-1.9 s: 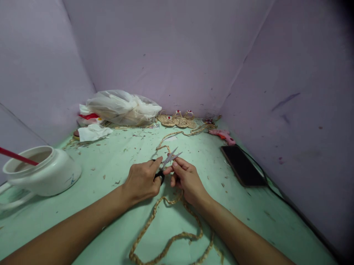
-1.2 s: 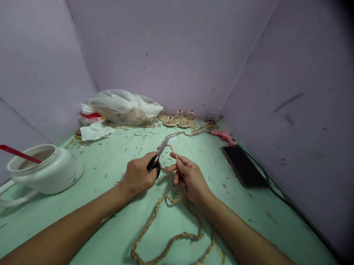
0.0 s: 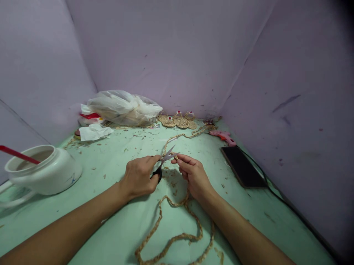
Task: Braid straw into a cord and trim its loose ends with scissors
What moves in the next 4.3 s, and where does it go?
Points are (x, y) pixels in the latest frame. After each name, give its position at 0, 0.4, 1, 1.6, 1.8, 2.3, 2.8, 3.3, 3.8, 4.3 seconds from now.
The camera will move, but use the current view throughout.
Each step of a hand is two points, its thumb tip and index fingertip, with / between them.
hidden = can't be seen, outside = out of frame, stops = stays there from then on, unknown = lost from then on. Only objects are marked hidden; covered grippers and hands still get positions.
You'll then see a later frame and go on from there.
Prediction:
black-handled scissors: (163, 160) (165, 162) (165, 164) (155, 155) (158, 156) (162, 160) (164, 163) (164, 164) (157, 155) (154, 154)
braided straw cord: (186, 199) (190, 200) (189, 200) (189, 201) (189, 201) (190, 201) (192, 202) (192, 203) (193, 202) (196, 209)
left hand: (155, 172)/(161, 158) (156, 173)/(162, 156) (153, 174)/(162, 160) (153, 165)/(156, 156) (154, 167)/(158, 158) (154, 171)/(160, 161) (155, 175)/(163, 159) (151, 174)/(161, 162) (150, 165)/(157, 159) (155, 165)/(158, 158)
right hand: (176, 160)/(173, 155) (175, 162)/(172, 158) (175, 163)/(171, 161) (177, 160)/(176, 157) (180, 155)/(174, 158) (178, 163)/(173, 158) (176, 166)/(171, 168) (175, 167)/(171, 169) (175, 165)/(171, 162) (172, 166)/(169, 164)

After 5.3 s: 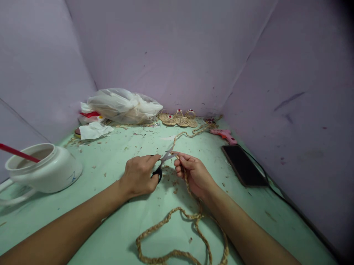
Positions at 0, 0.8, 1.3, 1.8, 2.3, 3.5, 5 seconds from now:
black-handled scissors: (163, 160) (162, 161) (161, 160) (163, 160) (158, 155) (155, 153) (157, 157)
braided straw cord: (198, 204) (197, 202) (197, 201) (196, 201) (196, 201) (197, 201) (175, 193)
left hand: (155, 172)/(160, 157) (153, 171)/(159, 156) (152, 169)/(160, 158) (154, 172)/(159, 155) (151, 167)/(159, 156) (154, 164)/(157, 154) (165, 167)/(162, 157)
right hand: (178, 158)/(174, 154) (180, 156)/(176, 151) (179, 157)/(176, 151) (180, 156)/(176, 151) (180, 156)/(176, 151) (178, 158)/(175, 151) (171, 161)/(171, 163)

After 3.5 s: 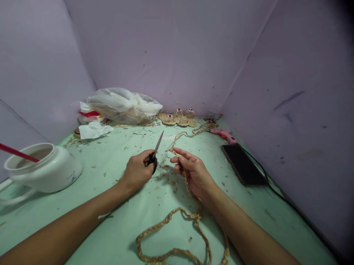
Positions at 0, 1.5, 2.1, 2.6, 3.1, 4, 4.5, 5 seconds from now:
black-handled scissors: (155, 153) (156, 157) (158, 159) (167, 172) (162, 161) (165, 162) (165, 163) (158, 158)
braided straw cord: (196, 201) (175, 193) (173, 188) (171, 197) (179, 185) (194, 190) (196, 190) (175, 189)
left hand: (154, 164)/(157, 154) (165, 166)/(162, 156) (167, 171)/(163, 161) (170, 184)/(172, 173) (167, 173)/(166, 165) (152, 171)/(164, 158) (151, 170)/(163, 162) (169, 168)/(163, 159)
right hand: (178, 157)/(175, 151) (170, 161)/(171, 162) (177, 155)/(179, 160) (177, 156)/(180, 160) (172, 163)/(172, 157) (179, 168)/(171, 164) (178, 166)/(172, 166) (167, 169)/(164, 162)

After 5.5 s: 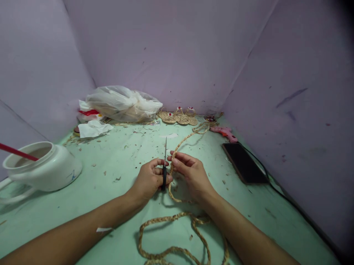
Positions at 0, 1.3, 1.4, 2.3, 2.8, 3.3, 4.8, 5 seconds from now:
black-handled scissors: (165, 166) (166, 159) (166, 159) (156, 151) (162, 159) (154, 150) (168, 158) (168, 159)
braided straw cord: (171, 194) (190, 193) (190, 193) (191, 192) (190, 193) (188, 192) (179, 189) (180, 190)
left hand: (175, 177)/(167, 166) (153, 167)/(163, 153) (152, 167)/(163, 153) (150, 162)/(159, 151) (149, 165)/(161, 153) (155, 160)/(156, 149) (157, 169)/(166, 153) (155, 169)/(168, 156)
right hand: (172, 160)/(171, 153) (180, 164)/(173, 157) (179, 164)/(172, 157) (176, 162)/(174, 157) (176, 163)/(173, 159) (175, 163)/(174, 158) (174, 161)/(171, 158) (175, 161)/(171, 160)

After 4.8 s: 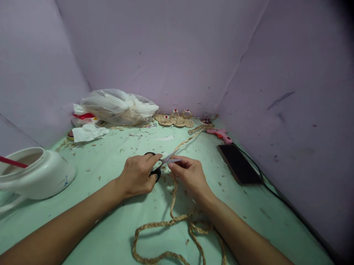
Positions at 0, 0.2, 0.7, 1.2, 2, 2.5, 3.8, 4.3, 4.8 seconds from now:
black-handled scissors: (164, 161) (164, 162) (155, 153) (156, 157) (165, 168) (167, 169) (164, 161) (161, 160) (159, 161)
braided straw cord: (175, 193) (175, 193) (173, 194) (169, 193) (168, 197) (167, 199) (171, 195) (174, 196) (176, 196)
left hand: (153, 173)/(161, 156) (151, 173)/(163, 159) (155, 165)/(160, 156) (166, 167)/(161, 156) (171, 183)/(168, 170) (169, 184)/(170, 171) (153, 173)/(161, 156) (148, 170)/(160, 154) (144, 170)/(159, 158)
right hand: (169, 164)/(167, 162) (170, 164)/(167, 163) (169, 163)/(169, 156) (162, 170)/(163, 156) (172, 158)/(175, 148) (173, 159)/(176, 149) (173, 167)/(167, 158) (173, 171)/(165, 167) (173, 173)/(169, 172)

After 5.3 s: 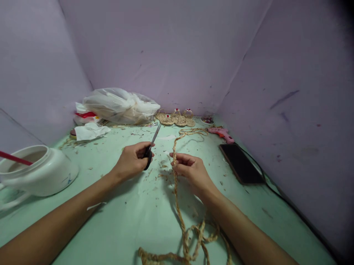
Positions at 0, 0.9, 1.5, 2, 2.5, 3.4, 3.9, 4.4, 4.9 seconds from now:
black-handled scissors: (151, 146) (164, 166) (159, 162) (163, 165) (163, 168) (165, 168) (147, 144) (149, 147) (150, 147)
braided straw cord: (176, 193) (158, 197) (150, 203) (171, 172) (155, 202) (159, 202) (166, 195) (165, 174) (189, 192)
left hand: (154, 159)/(155, 148) (173, 178)/(168, 169) (169, 171)/(161, 162) (169, 179)/(165, 168) (174, 179)/(167, 169) (176, 179)/(169, 170) (160, 155)/(151, 145) (158, 156)/(151, 147) (159, 158)/(154, 149)
right hand: (174, 167)/(169, 156) (176, 157)/(175, 150) (174, 157)/(175, 158) (184, 148)/(182, 156) (175, 160)/(175, 159) (172, 162)/(172, 160) (162, 176)/(160, 171) (163, 175)/(161, 174) (171, 160)/(169, 159)

